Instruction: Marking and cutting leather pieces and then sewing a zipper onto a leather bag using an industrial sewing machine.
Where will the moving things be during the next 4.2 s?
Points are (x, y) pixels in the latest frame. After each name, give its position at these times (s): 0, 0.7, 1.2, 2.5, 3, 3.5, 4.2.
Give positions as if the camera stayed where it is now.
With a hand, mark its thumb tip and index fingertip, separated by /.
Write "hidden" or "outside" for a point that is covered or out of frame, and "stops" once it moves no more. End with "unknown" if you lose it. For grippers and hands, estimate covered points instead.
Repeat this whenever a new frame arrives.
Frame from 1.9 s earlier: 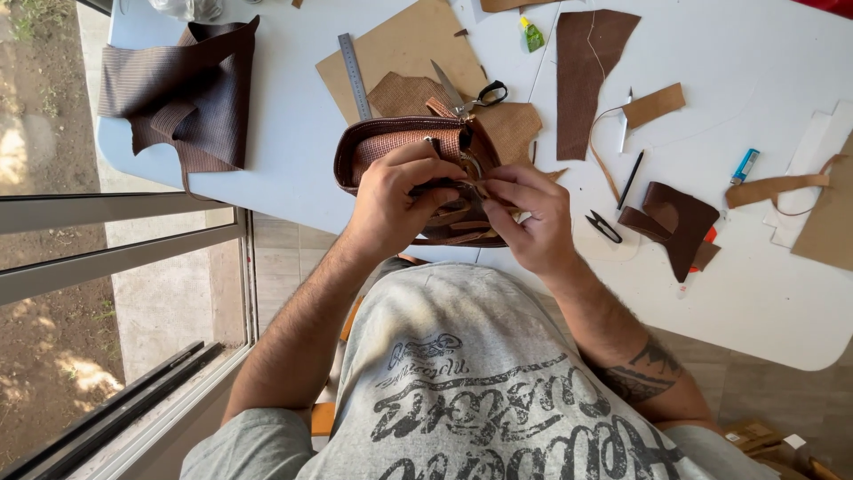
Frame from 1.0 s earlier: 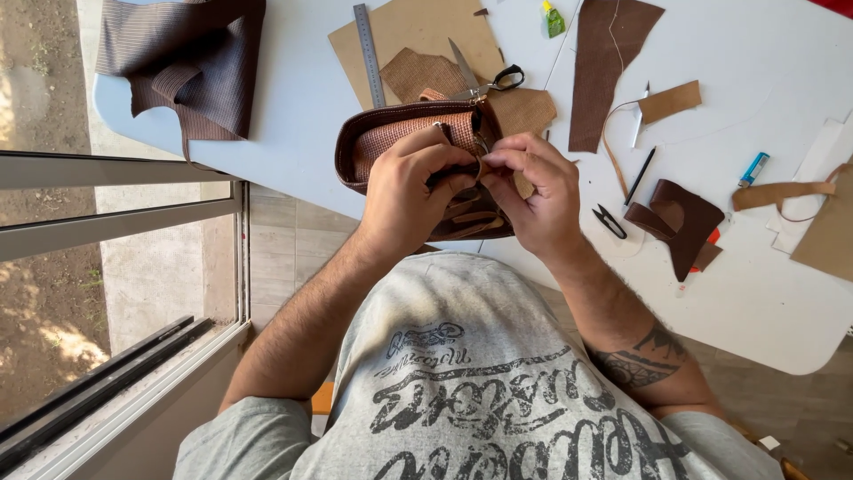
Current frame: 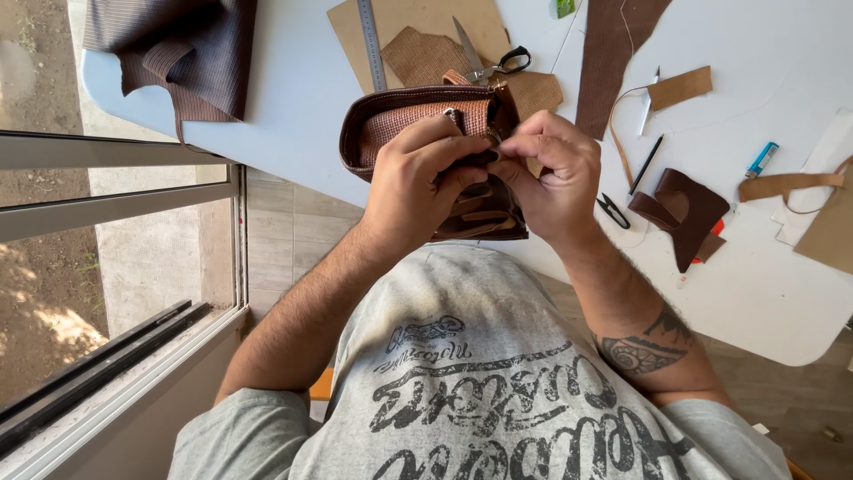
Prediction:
brown leather handbag: (429, 153) (451, 143) (431, 150) (444, 168) (465, 179) (456, 161) (463, 148)
long tan leather strip: hidden hidden hidden (488, 159) (487, 142) (485, 135) (478, 138)
left hand: (489, 168)/(484, 148) (493, 183)/(493, 184) (482, 170)/(484, 181) (476, 149)/(477, 141) (476, 135)/(463, 133) (479, 136)/(474, 128) (452, 133)/(450, 135)
right hand: (486, 150)/(497, 150) (510, 199)/(511, 208) (497, 195)/(514, 190) (494, 167)/(496, 152) (491, 157)/(496, 151) (488, 142)/(496, 140) (494, 154)/(497, 138)

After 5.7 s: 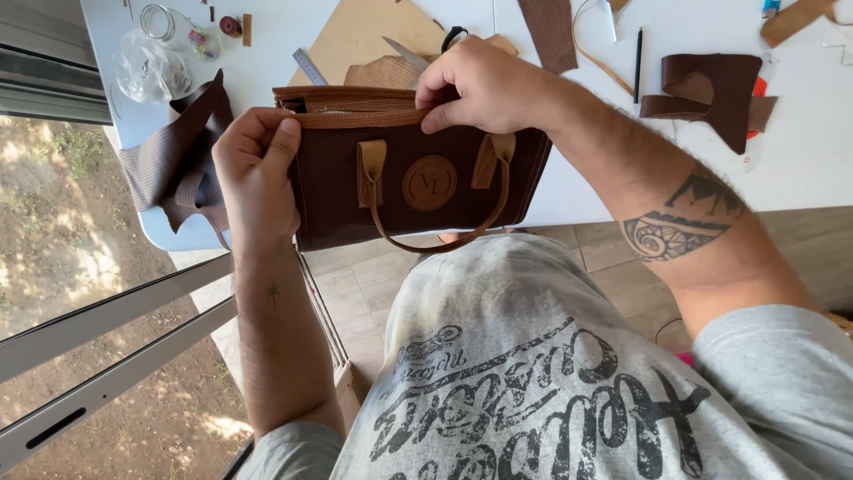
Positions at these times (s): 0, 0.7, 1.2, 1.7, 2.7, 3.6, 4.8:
brown leather handbag: (411, 171) (425, 202) (519, 357) outside outside outside outside
long tan leather strip: (360, 120) (413, 175) (487, 333) outside outside outside outside
left hand: (291, 121)/(299, 125) (342, 205)/(351, 206) (446, 404)/(450, 398) outside outside outside outside
right hand: (422, 131)/(426, 120) (487, 128)/(470, 136) (529, 268)/(505, 254) (564, 454)/(565, 446) outside outside outside

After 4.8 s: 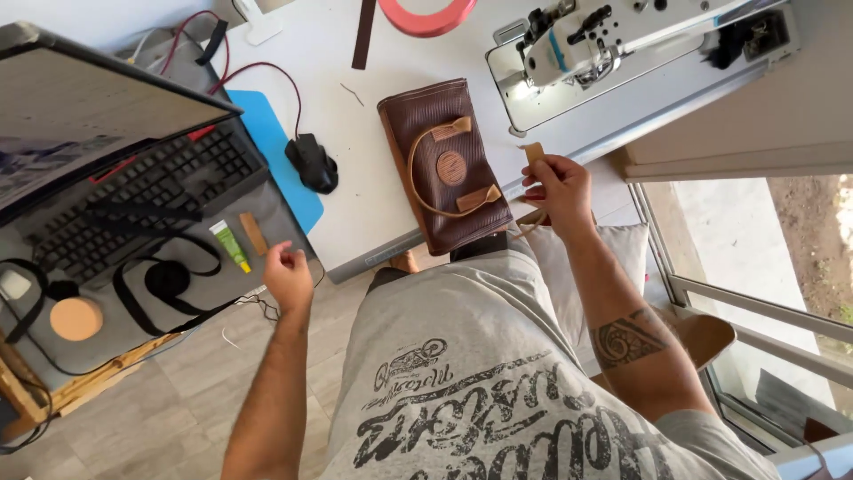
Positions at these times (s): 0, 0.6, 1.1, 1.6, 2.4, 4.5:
long tan leather strip: (536, 167) (502, 113) (524, 160) (635, 219) (651, 192) (567, 169)
left hand: (299, 253)/(290, 244) (395, 232)/(364, 221) (405, 248)/(381, 239) (389, 248)/(373, 247) (477, 263)/(473, 260) unknown
right hand: (537, 161)/(529, 165) (518, 140)/(518, 135) (549, 176)/(538, 179) (643, 231)/(631, 220) (646, 193)/(643, 181) (575, 179)/(572, 183)

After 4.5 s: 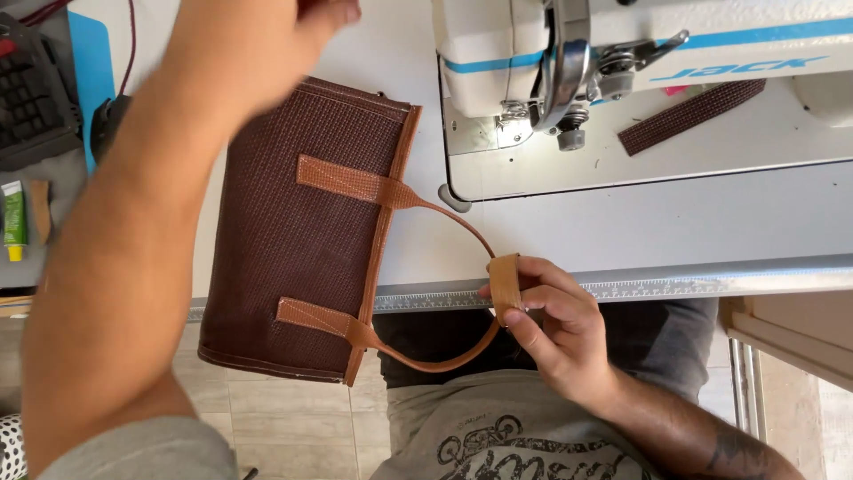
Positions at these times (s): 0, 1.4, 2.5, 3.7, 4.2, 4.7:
brown leather handbag: (307, 229) (307, 229) (307, 229) (294, 235) (285, 230) (392, 280)
long tan leather strip: (504, 284) (515, 255) (487, 315) (507, 222) (514, 221) (528, 236)
right hand: (508, 312)/(505, 316) (511, 302)/(529, 305) (484, 162)/(500, 184) (518, 247)/(505, 235) (520, 250)/(509, 235) (529, 224)/(523, 214)

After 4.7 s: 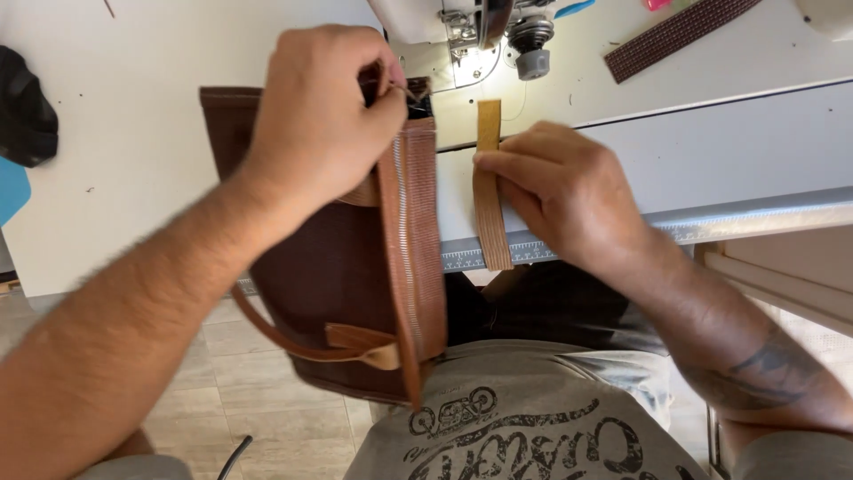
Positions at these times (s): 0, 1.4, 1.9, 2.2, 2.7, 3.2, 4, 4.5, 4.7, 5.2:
brown leather handbag: (340, 247) (359, 236) stops
long tan leather strip: (489, 187) (480, 176) (478, 180) (477, 175) (475, 167) (481, 177) (478, 169) (474, 181) (476, 184) (474, 173)
left hand: (397, 82)/(406, 100) (428, 111)/(426, 128) (435, 109)/(426, 124) (436, 104)/(430, 109) (431, 106)/(419, 128) (430, 103)/(424, 120) (431, 108)/(428, 121) (429, 106)/(424, 119) (430, 98)/(426, 124) (427, 99)/(423, 119)
right hand: (490, 173)/(482, 162) (512, 141)/(519, 136) (493, 158)/(468, 125) (491, 142)/(459, 114) (498, 132)/(465, 105) (501, 138)/(494, 96) (509, 145)/(494, 112) (504, 139)/(474, 102) (507, 132)/(477, 97) (487, 131)/(460, 114)

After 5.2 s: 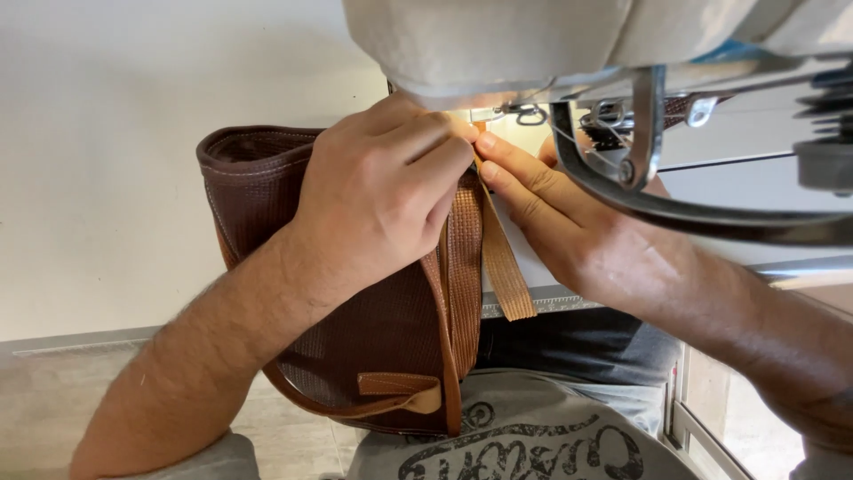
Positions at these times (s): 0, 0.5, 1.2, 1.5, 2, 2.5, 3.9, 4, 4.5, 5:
left hand: (445, 140)/(441, 169) (445, 111)/(446, 127) (431, 121)/(420, 146) (428, 122)/(414, 148) (412, 124)/(441, 149) (428, 126)/(437, 100) (437, 125)/(447, 138) (428, 126)/(447, 141) (439, 121)/(453, 131) (439, 128)/(455, 126)
right hand: (517, 183)/(486, 163) (510, 165)/(483, 127) (504, 168)/(482, 134) (505, 178)/(488, 147) (496, 183)/(493, 147) (501, 181)/(494, 144) (502, 174)/(490, 154) (501, 179)/(492, 155) (498, 177)/(494, 157) (517, 174)/(503, 165)

